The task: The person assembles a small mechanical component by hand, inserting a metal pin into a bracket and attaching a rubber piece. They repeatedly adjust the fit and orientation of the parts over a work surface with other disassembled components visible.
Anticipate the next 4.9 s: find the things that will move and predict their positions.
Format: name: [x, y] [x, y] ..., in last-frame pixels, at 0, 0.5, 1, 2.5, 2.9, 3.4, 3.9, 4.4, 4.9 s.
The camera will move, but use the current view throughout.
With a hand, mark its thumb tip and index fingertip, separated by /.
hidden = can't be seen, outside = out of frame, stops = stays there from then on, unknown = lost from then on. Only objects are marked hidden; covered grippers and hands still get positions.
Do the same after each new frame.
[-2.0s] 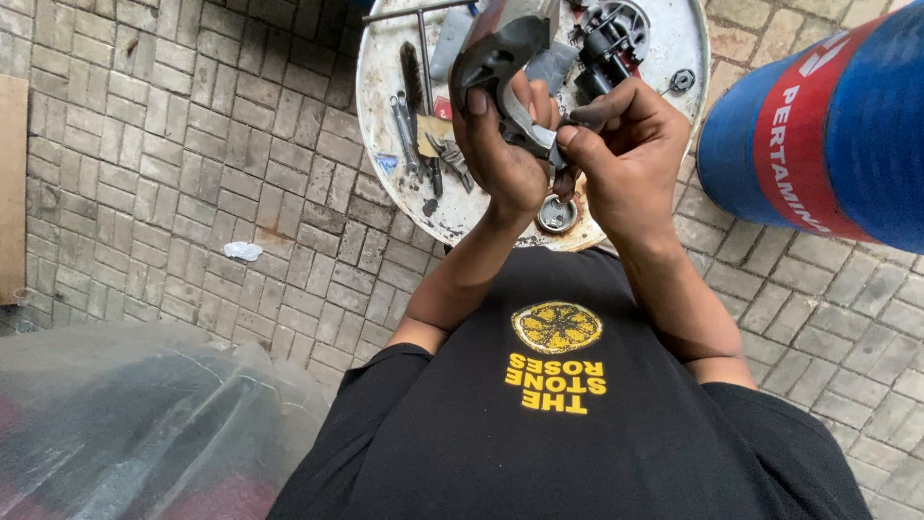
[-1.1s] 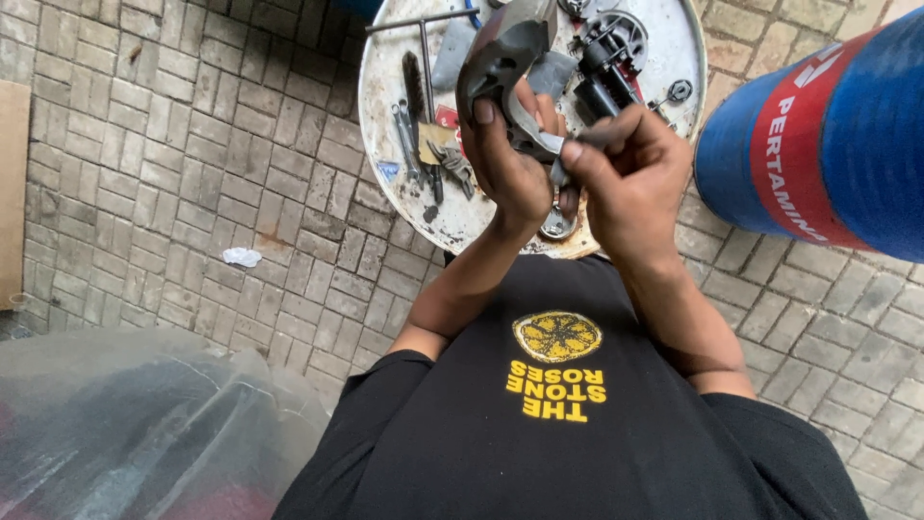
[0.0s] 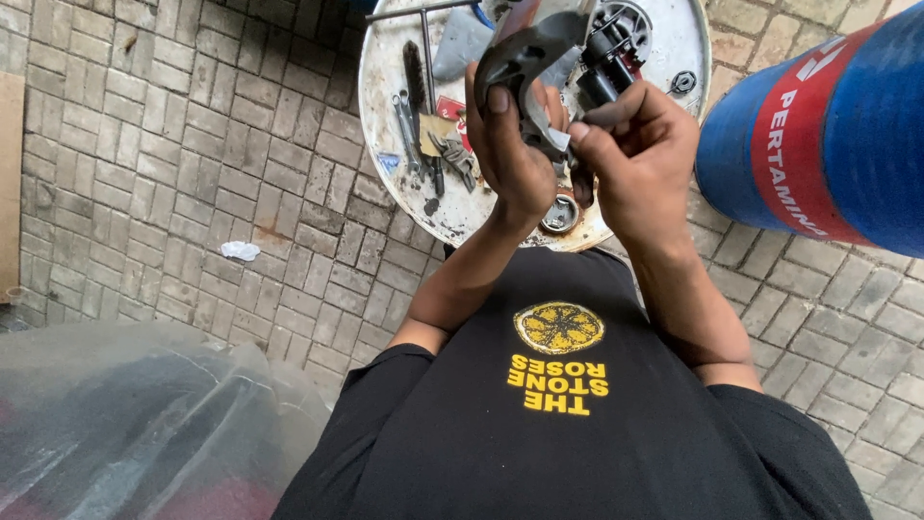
curved metal clutch shoe: [511, 69] [501, 55] [495, 45] [516, 52] [515, 52] [525, 54] [508, 51] stops
small folded piece of grey sandpaper: [576, 144] [573, 136] [563, 127] [569, 137] [562, 144] [566, 143] [561, 144] [567, 142] [579, 191]
left hand: [512, 94]/[516, 70] [497, 83]/[521, 89] [484, 63]/[511, 72] [509, 86]/[521, 96] [509, 82]/[522, 93] [514, 83]/[527, 98] [502, 77]/[525, 93] [502, 92]/[483, 52] [503, 82]/[522, 81]
right hand: [571, 122]/[598, 132] [577, 107]/[606, 122] [565, 139]/[564, 134] [567, 143]/[572, 141] [568, 151]/[562, 151] [579, 139]/[571, 139] [566, 151]/[571, 147] [573, 144]/[568, 150] [578, 190]/[585, 193]

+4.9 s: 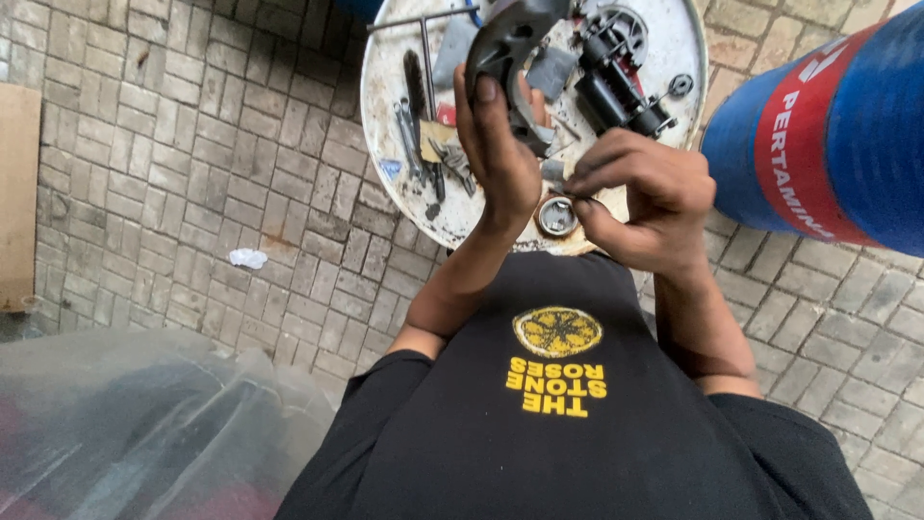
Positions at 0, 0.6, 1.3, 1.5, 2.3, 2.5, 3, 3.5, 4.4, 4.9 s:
curved metal clutch shoe: [498, 64] [501, 73] [511, 87] [506, 84] [517, 80] [520, 72] [511, 73] [514, 74] [544, 111] [522, 138]
small folded piece of grey sandpaper: [569, 194] [558, 171] [563, 167] [564, 165] [573, 157] [571, 155] [564, 169] [568, 167] [601, 206] [621, 176]
left hand: [494, 90]/[512, 89] [489, 88]/[534, 121] [500, 112]/[519, 120] [491, 110]/[513, 47] [506, 104]/[528, 94] [509, 100]/[530, 105] [499, 97]/[537, 106] [514, 101]/[526, 113] [524, 131]/[565, 132] [509, 140]/[539, 97]
right hand: [567, 193]/[574, 196] [557, 155]/[571, 151] [558, 149]/[578, 138] [559, 147]/[587, 140] [562, 152]/[603, 147] [561, 155]/[596, 151] [558, 160]/[581, 149] [567, 152]/[585, 145] [597, 200]/[608, 180] [618, 184]/[628, 188]

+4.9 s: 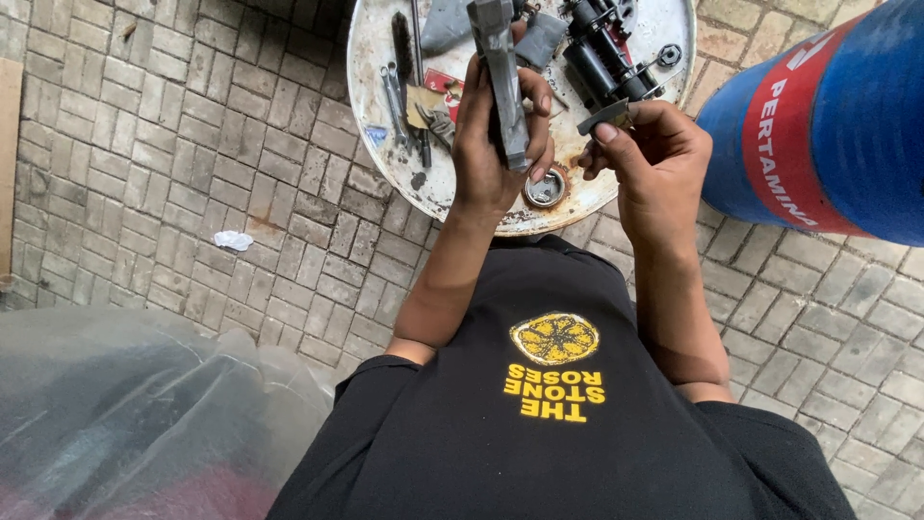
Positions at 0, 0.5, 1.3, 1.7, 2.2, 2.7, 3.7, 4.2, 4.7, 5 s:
curved metal clutch shoe: [501, 75] [482, 78] [468, 56] [450, 49] [447, 43] [472, 35] [461, 50] [449, 57] [469, 66] [465, 71]
small folded piece of grey sandpaper: [602, 118] [488, 117] hidden hidden hidden hidden [525, 50] [503, 53] [527, 44] [529, 62]
left hand: [487, 76]/[519, 30] [459, 74]/[489, 55] [420, 38]/[479, 39] [399, 30]/[460, 54] [369, 35]/[453, 23] [428, 35]/[464, 4] [469, 87]/[458, 28] [454, 86]/[459, 30] [473, 92]/[469, 44] [474, 86]/[468, 33]
right hand: [599, 126]/[609, 132] [484, 115]/[494, 119] [424, 112]/[451, 114] [418, 99]/[450, 111] [432, 79]/[456, 89] [464, 59]/[476, 71] [512, 54]/[528, 70] [493, 48]/[515, 55] [524, 43]/[534, 75] [526, 59]/[536, 79]

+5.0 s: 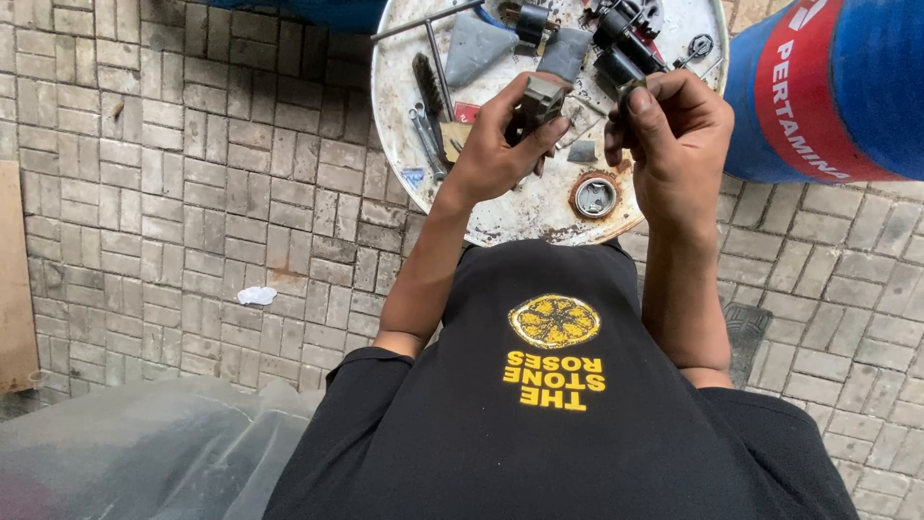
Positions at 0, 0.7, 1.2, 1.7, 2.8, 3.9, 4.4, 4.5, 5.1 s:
curved metal clutch shoe: [536, 108] [542, 109] [545, 122] [536, 126] [537, 155] stops
small folded piece of grey sandpaper: [631, 95] [580, 83] [601, 130] [582, 159] [569, 158] [576, 164] [577, 141] [569, 151] [577, 123]
left hand: [560, 125]/[525, 69] [559, 129]/[557, 99] [559, 126]/[559, 93] [532, 128]/[534, 86] [549, 171]/[536, 145] [547, 179]/[531, 160] [553, 176]/[529, 163] stops
right hand: [633, 94]/[635, 110] [571, 91]/[586, 73] [607, 124]/[602, 131] [581, 162]/[587, 160] [561, 158]/[581, 134] [572, 149]/[591, 163] [573, 138]/[600, 159] [570, 147]/[596, 162] [572, 122]/[595, 143]

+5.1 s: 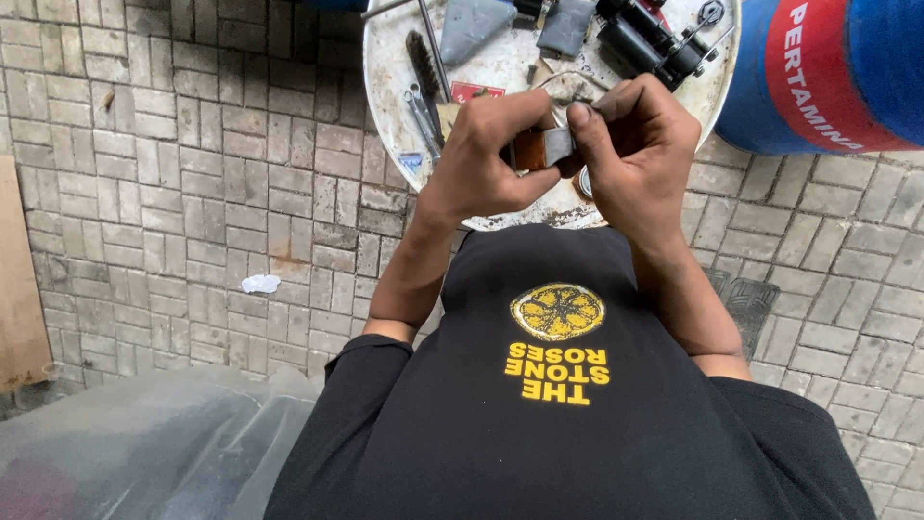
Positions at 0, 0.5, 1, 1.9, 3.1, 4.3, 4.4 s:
small folded piece of grey sandpaper: [580, 105] [589, 131] [585, 140] [590, 126] [586, 137] stops
right hand: [575, 104]/[600, 127] [600, 121]/[608, 138] [586, 132]/[601, 144] [593, 115]/[603, 122] [581, 135]/[595, 157] [593, 131]/[604, 148] [593, 136]/[603, 151]

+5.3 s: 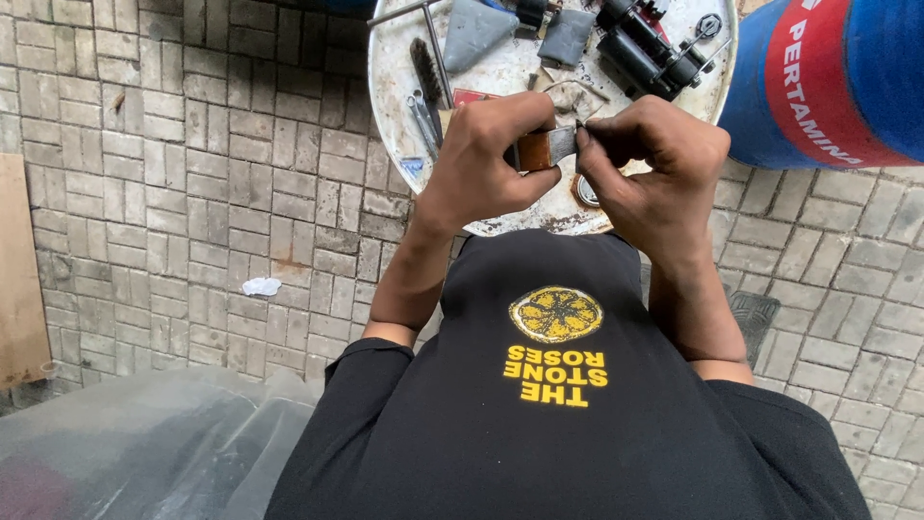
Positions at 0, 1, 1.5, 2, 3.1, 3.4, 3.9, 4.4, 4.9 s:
curved metal clutch shoe: [541, 149] [550, 155] [506, 130] [521, 194] [526, 204] [523, 202] [523, 185] [517, 183] [515, 181]
small folded piece of grey sandpaper: [580, 129] [584, 103] [586, 139] [562, 136] [546, 155] [530, 167] [536, 130] [535, 146] [543, 140]
left hand: [548, 162]/[533, 145] [555, 166]/[542, 156] [526, 145]/[514, 127] [529, 155]/[541, 145] [524, 109]/[540, 135] [520, 109]/[534, 135] [527, 89]/[536, 115] [520, 87]/[529, 121] [518, 83]/[537, 122]
right hand: [583, 125]/[594, 145] [587, 108]/[595, 119] [580, 146]/[599, 144] [549, 157]/[552, 115] [519, 164]/[561, 150] [518, 173]/[547, 166] [534, 124]/[560, 144] [522, 152]/[558, 170] [537, 151]/[576, 165]

